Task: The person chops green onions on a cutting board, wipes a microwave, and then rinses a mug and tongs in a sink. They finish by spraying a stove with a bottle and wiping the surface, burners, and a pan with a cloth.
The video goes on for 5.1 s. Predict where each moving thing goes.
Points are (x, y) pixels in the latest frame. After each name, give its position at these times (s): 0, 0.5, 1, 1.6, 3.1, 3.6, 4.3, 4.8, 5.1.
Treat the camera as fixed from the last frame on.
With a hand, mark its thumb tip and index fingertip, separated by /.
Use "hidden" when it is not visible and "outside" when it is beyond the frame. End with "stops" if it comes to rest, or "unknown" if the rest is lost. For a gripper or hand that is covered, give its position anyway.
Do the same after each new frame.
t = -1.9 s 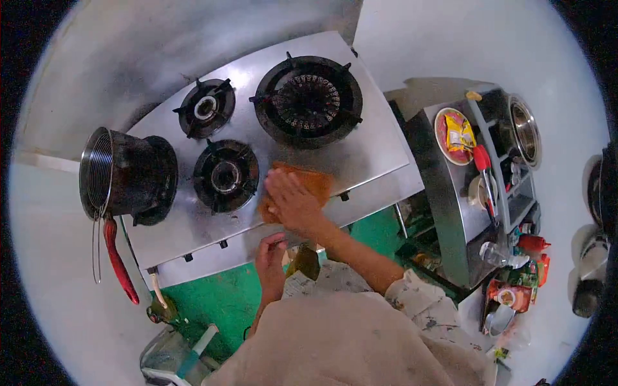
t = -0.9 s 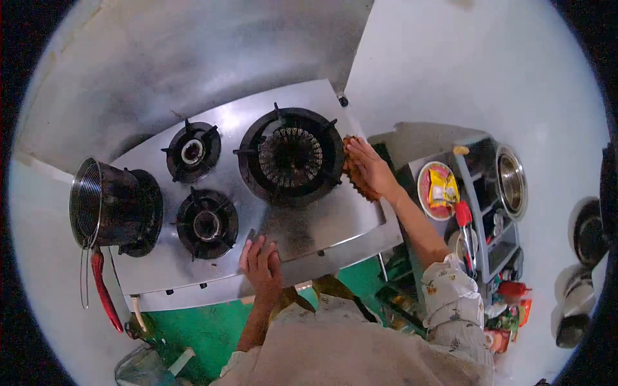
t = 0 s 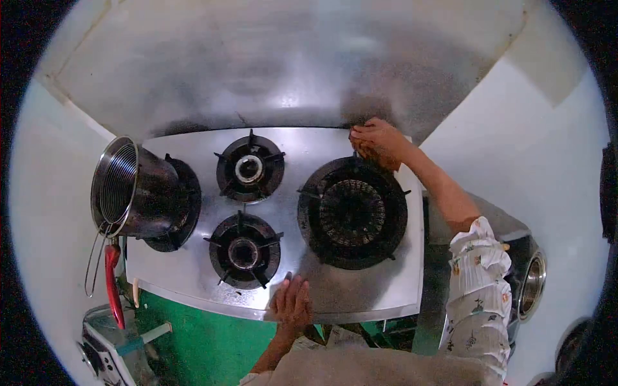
orange cleaning cloth: (373, 150) (288, 140) (381, 149) (413, 240) (271, 195) (277, 245) (358, 307) (312, 300) (310, 304)
left hand: (305, 294)/(304, 280) (304, 295)/(305, 280) (305, 295)/(305, 282) (306, 297)/(305, 282) (246, 331)/(245, 322) (242, 337)/(243, 330) (228, 324)/(229, 316) (224, 276)/(218, 272) (226, 276)/(219, 272)
right hand: (364, 138)/(355, 131) (288, 144)/(279, 140) (391, 150)/(380, 144) (415, 249)/(413, 237) (272, 210)/(271, 193) (273, 258)/(278, 238) (360, 314)/(359, 300) (315, 316)/(307, 301) (305, 317)/(310, 298)

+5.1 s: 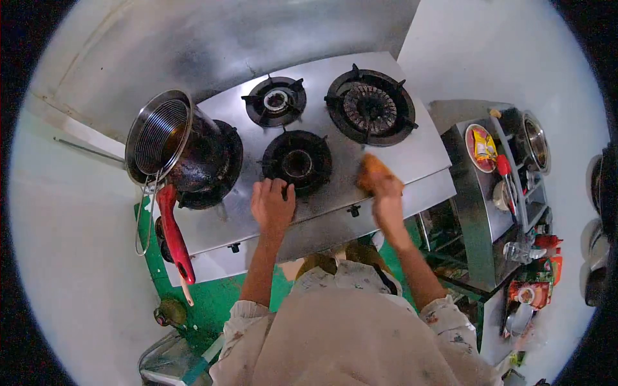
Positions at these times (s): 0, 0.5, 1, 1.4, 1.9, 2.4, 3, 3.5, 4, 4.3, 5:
orange cleaning cloth: (375, 175) (367, 181) (269, 219) (348, 166) (351, 183) (403, 160) (395, 173) (423, 135) (421, 116) (412, 91) (352, 63)
left hand: (291, 183)/(283, 182) (266, 222)/(261, 222) (254, 242)/(250, 240) (262, 248)/(258, 245) (280, 242)/(276, 240) (321, 219)/(317, 217) (344, 218)/(341, 216) (334, 216)/(332, 214) (362, 198)/(360, 188) (362, 180)/(354, 171) (358, 175)/(345, 168)
right hand: (375, 191)/(372, 169) (365, 194)/(363, 176) (284, 232)/(266, 218) (352, 174)/(343, 156) (356, 193)/(346, 175) (410, 167)/(403, 150) (398, 185)/(392, 170) (429, 142)/(426, 129) (431, 119)/(421, 105) (421, 89)/(408, 81) (361, 64)/(345, 62)

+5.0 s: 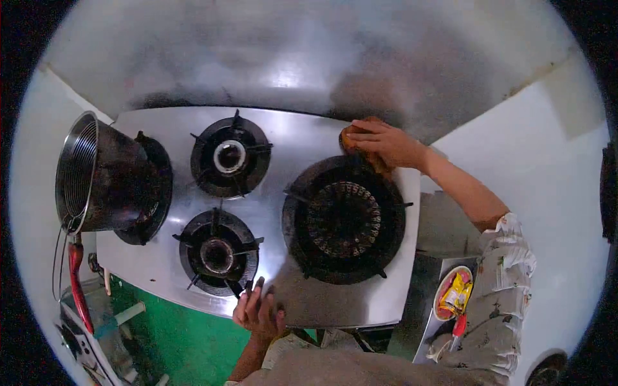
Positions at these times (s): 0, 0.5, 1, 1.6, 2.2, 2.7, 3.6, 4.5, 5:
orange cleaning cloth: (361, 145) (316, 141) (331, 139) (300, 134) (262, 115) (305, 131) (384, 139) (377, 318) (293, 143)
left hand: (276, 307)/(267, 291) (279, 310)/(268, 294) (279, 309)/(268, 295) (279, 308)/(267, 295) (280, 308)/(270, 295) (280, 307)/(271, 294) (280, 306)/(269, 291) (278, 305)/(264, 292) (256, 320)/(245, 312)
right hand: (371, 152)/(351, 140) (317, 165)/(310, 168) (332, 150)/(328, 148) (289, 148)/(274, 145) (260, 118)/(242, 110) (306, 147)/(279, 145) (395, 144)/(379, 136) (372, 322)/(367, 313) (289, 113)/(290, 103)

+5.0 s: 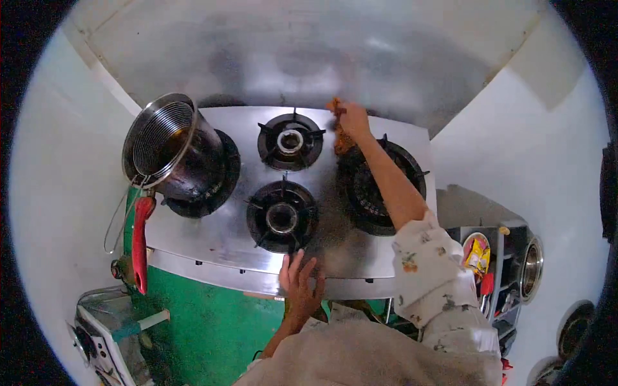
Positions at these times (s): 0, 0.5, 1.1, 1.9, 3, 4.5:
orange cleaning cloth: (340, 128) (331, 143) (327, 158) (236, 110) (225, 117) (234, 115)
left hand: (318, 270)/(311, 258) (258, 258)/(247, 248) (249, 247)/(240, 237) (253, 251)/(240, 239) stops
right hand: (337, 107)/(336, 101) (337, 143)/(325, 138) (336, 159)/(331, 157) (236, 96)/(231, 92) (230, 116)/(228, 114) (238, 127)/(238, 126)

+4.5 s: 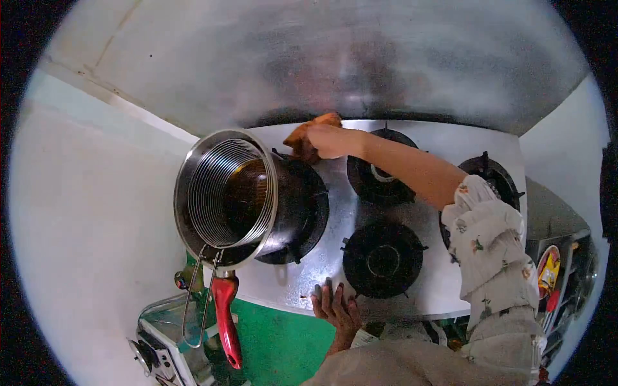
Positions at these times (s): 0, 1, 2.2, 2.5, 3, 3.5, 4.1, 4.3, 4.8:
orange cleaning cloth: (309, 135) (329, 146) (349, 221) (347, 219) (342, 205) (328, 236) (327, 240) (350, 220) (351, 209)
left hand: (349, 295)/(338, 284) (350, 299)/(341, 286) (349, 298)/(339, 286) (350, 299)/(341, 285) (348, 301)/(339, 287) (349, 300)/(338, 287) (334, 317)/(320, 305) (341, 305)/(326, 293) (355, 237)/(354, 220)
right hand: (316, 150)/(315, 147) (316, 165)/(314, 155) (352, 229)/(352, 215) (341, 234)/(339, 220) (339, 222)/(338, 212) (306, 262)/(311, 259) (349, 217)/(333, 211) (364, 199)/(346, 195) (373, 206)/(366, 203)

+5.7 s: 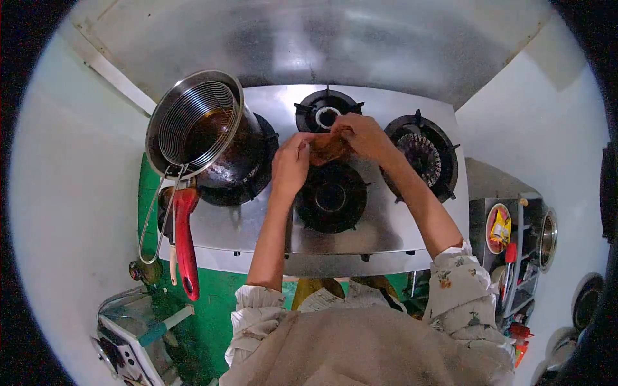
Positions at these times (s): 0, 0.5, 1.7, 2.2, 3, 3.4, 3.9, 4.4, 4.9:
orange cleaning cloth: (327, 149) (337, 151) (337, 148) (350, 153) (373, 214) (344, 160) (374, 190) (359, 239) (301, 251)
left hand: (304, 145)/(309, 133) (298, 155)/(302, 151) (294, 190)/(299, 181) (301, 198)/(307, 189) (302, 237)/(310, 230) (304, 249)/(310, 243) (293, 255)/(299, 247) (300, 280)/(307, 270) (301, 317)/(306, 307)
right hand: (343, 131)/(337, 126) (341, 140)/(334, 131) (342, 151)/(334, 143) (360, 160)/(346, 149) (378, 218)/(373, 202) (355, 153)/(344, 144) (378, 192)/(370, 176) (359, 243)/(359, 230) (286, 252)/(284, 244)

